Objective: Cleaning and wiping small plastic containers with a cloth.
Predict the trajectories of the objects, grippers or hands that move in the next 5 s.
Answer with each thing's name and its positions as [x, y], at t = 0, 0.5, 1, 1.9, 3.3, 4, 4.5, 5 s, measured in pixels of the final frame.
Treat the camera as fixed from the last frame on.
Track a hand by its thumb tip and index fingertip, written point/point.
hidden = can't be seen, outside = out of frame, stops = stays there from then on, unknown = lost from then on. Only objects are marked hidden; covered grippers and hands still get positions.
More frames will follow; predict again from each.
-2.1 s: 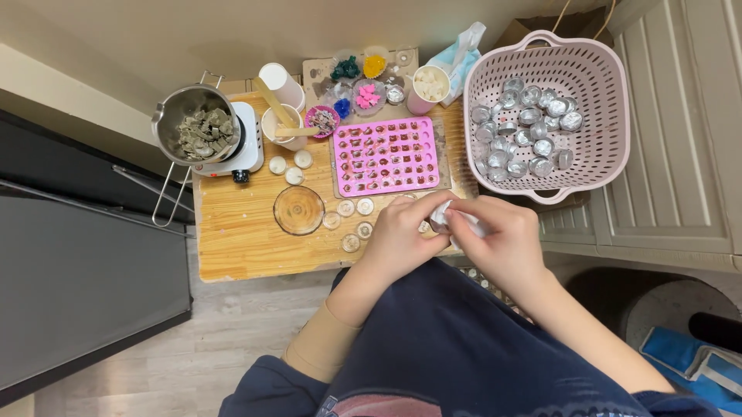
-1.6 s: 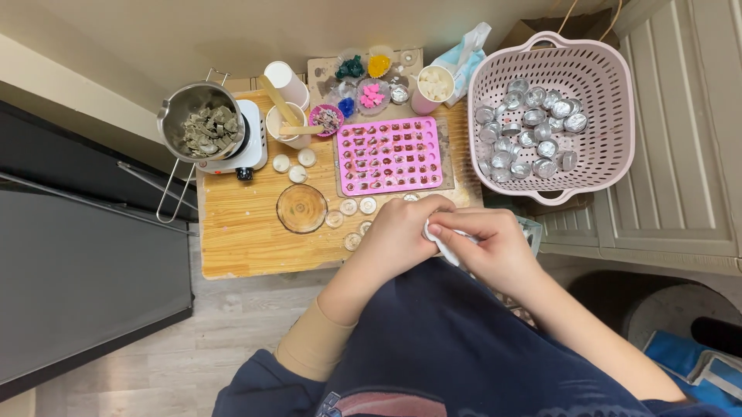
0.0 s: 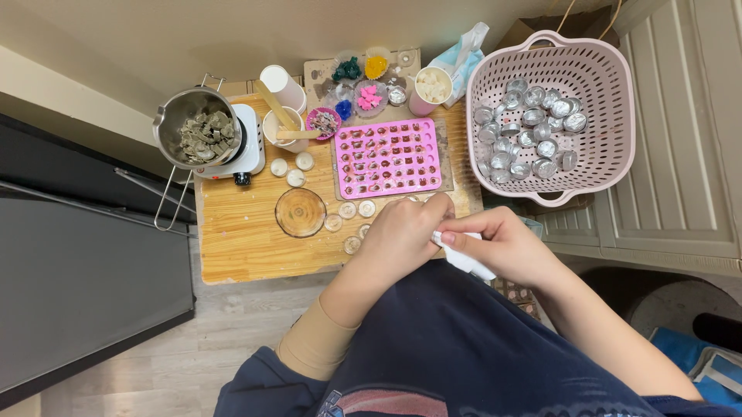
white wiping cloth: [464, 254] [472, 241] [384, 179] [260, 128] [454, 197] [483, 212] [488, 210] [489, 211]
small clear plastic cup: hidden [430, 217] [319, 221] [192, 238] [366, 208] [391, 215] hidden hidden
left hand: [444, 228]/[444, 215] [436, 230]/[434, 206] [344, 229]/[329, 204] [219, 247]/[206, 224] [378, 224]/[374, 192] [396, 228]/[390, 194] [406, 228]/[399, 201] [412, 223]/[411, 200]
right hand: [448, 241]/[435, 234] [464, 227]/[445, 222] [374, 162]/[364, 163] [265, 131]/[273, 128] [463, 187]/[447, 182] [490, 204]/[479, 192] [497, 202]/[483, 189] [498, 203]/[485, 190]

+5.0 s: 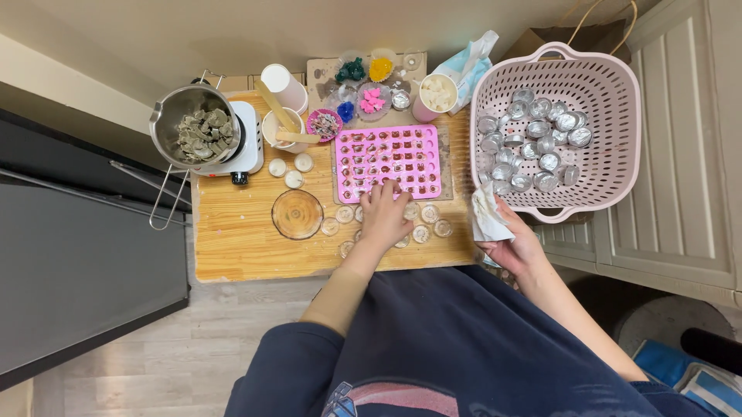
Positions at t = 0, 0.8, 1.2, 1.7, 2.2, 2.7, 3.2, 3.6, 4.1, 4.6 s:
white wiping cloth: [488, 214] [494, 210] [463, 237] [459, 247] [448, 233] [449, 243] [443, 228] [455, 235] [458, 214] [477, 184]
small clear plastic cup: [410, 211] [455, 220] [447, 238] [444, 234] hidden hidden hidden hidden [433, 214] [443, 186]
left hand: [408, 223]/[409, 200] [459, 243]/[464, 198] [471, 257]/[465, 227] [454, 236]/[449, 224] [453, 217]/[446, 200] [455, 222]/[442, 208] [449, 220]/[435, 212] [451, 237]/[442, 220] [457, 217]/[442, 196] [457, 205]/[447, 157]
right hand: [498, 207]/[484, 193] [513, 206]/[506, 184] [490, 256]/[454, 228] [476, 253]/[446, 226] [455, 251]/[432, 251] [471, 249]/[443, 209] [472, 252]/[430, 210] [471, 256]/[482, 259] [487, 268]/[502, 278] [523, 216]/[460, 199]

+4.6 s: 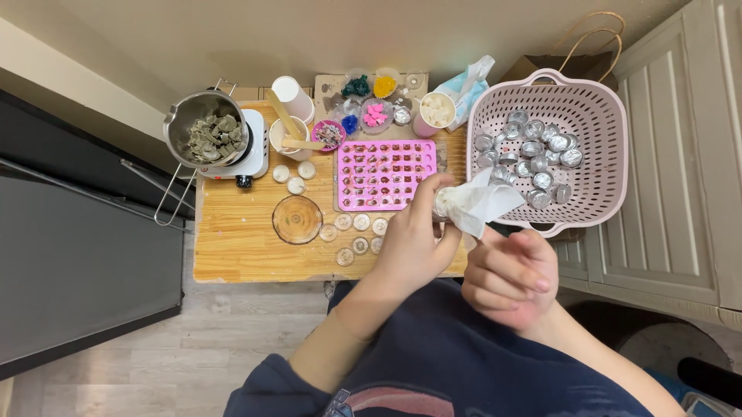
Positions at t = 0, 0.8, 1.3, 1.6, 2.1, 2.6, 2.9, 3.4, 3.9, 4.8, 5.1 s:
white wiping cloth: [475, 203] [486, 211] [491, 214] [497, 212] [518, 207] [502, 206] [488, 215] [490, 216] [495, 229] [496, 234] [499, 229]
small clear plastic cup: [443, 203] [449, 210] [455, 215] [441, 209] [461, 235] [458, 230] [451, 223] [437, 220] [452, 236] [453, 235] [464, 242]
left hand: [456, 222]/[449, 176] [460, 230]/[456, 182] [457, 234]/[456, 193] [454, 227]/[443, 183] [462, 272]/[471, 215] [457, 261]/[469, 212] [453, 244]/[462, 205] [432, 244]/[449, 201] [449, 260]/[463, 223] [451, 254]/[463, 222] [464, 280]/[473, 219]
right hand: [518, 236]/[459, 216] [535, 210]/[501, 231] [490, 216]/[482, 228] [504, 214]/[525, 248] [528, 218]/[500, 215] [511, 224]/[493, 215] [606, 183]/[495, 177] [496, 219]/[482, 196] [543, 209]/[501, 205] [506, 236]/[486, 228] [493, 239]/[484, 211]

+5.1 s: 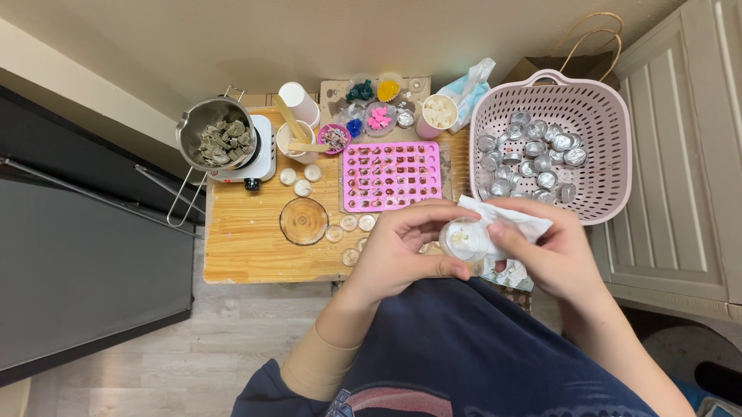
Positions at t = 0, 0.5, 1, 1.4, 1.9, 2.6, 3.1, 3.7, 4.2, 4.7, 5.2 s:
white wiping cloth: [501, 227] [483, 228] [478, 252] [489, 237] [478, 257] [489, 239] [486, 244] [488, 250] [492, 247] [494, 247] [488, 249]
small clear plastic cup: [465, 240] [459, 242] [457, 241] [458, 232] [457, 236] [453, 225] [448, 232] [459, 240] [432, 231] [405, 222] [403, 224]
left hand: [465, 277]/[473, 217] [466, 272]/[472, 226] [465, 271]/[457, 225] [469, 262]/[459, 212] [458, 265]/[459, 217] [438, 229]/[433, 182] [460, 243]/[461, 224] [462, 261]/[474, 221] [441, 250]/[441, 211] [414, 232]/[408, 207] [403, 237]/[401, 216]
right hand: [495, 237]/[485, 209] [503, 262]/[466, 232] [507, 267]/[461, 260] [500, 252]/[468, 232] [481, 260]/[460, 260] [463, 244]/[458, 247] [466, 249]/[458, 248] [484, 232]/[476, 241] [499, 228]/[488, 241] [501, 227]/[499, 239] [494, 232]/[494, 244]

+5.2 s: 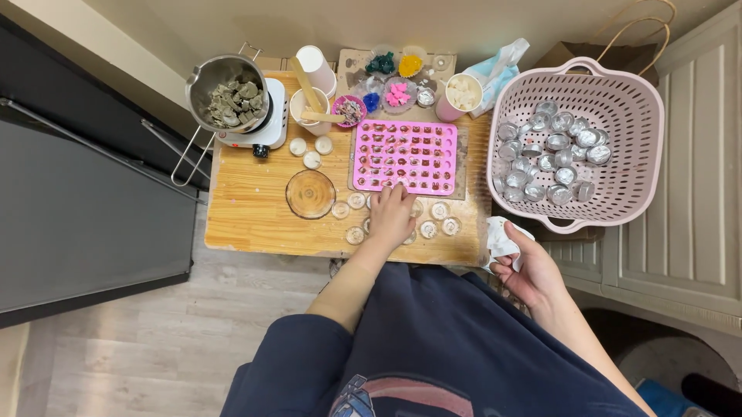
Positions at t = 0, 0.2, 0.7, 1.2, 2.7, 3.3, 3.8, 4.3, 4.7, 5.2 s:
white wiping cloth: [502, 241] [502, 240] [500, 239] [507, 244] [446, 211] [437, 213] [433, 208] [452, 242] [445, 227] [433, 225]
small clear plastic cup: [439, 211] [439, 211] [439, 211] [439, 211] hidden [422, 217] [423, 215] [431, 235] [428, 226] hidden
left hand: [412, 220]/[413, 199] [405, 218]/[411, 195] [396, 215]/[399, 186] [432, 211]/[450, 208] [448, 260]/[455, 242] [436, 235]/[432, 221] [431, 231]/[422, 220] [426, 229]/[423, 225] [424, 219]/[419, 209] [420, 208]/[412, 186]
right hand: [511, 224]/[509, 237] [510, 224]/[506, 233] [508, 222]/[504, 231] [516, 225]/[512, 234] [467, 245]/[431, 226] [458, 249]/[421, 213] [460, 244]/[423, 210] [448, 236]/[435, 245] [445, 220]/[435, 232] [416, 220]/[413, 219]

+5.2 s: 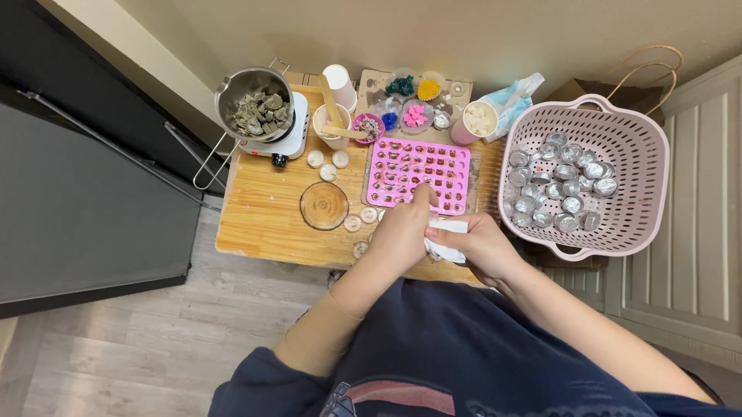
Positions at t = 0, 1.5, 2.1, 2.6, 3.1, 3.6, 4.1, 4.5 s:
white wiping cloth: [446, 240] [460, 228] [464, 232] [471, 233] [472, 244] [472, 240] [474, 245] [490, 238]
small clear plastic cup: hidden [438, 222] [443, 222] [448, 222] [446, 231] [452, 229] [452, 239] [445, 225]
left hand: [435, 223]/[428, 200] [437, 194]/[435, 209] [437, 197]/[438, 214] [440, 198]/[448, 207] [452, 221]/[448, 216] [451, 208]/[458, 205] [457, 248]/[469, 214] [448, 242]/[451, 205]
right hand: [430, 234]/[427, 233] [446, 216]/[437, 219] [451, 224]/[443, 224] [459, 225]/[449, 230] [459, 231]/[447, 235] [457, 232]/[448, 230] [463, 228]/[458, 233] [490, 218]/[475, 226]

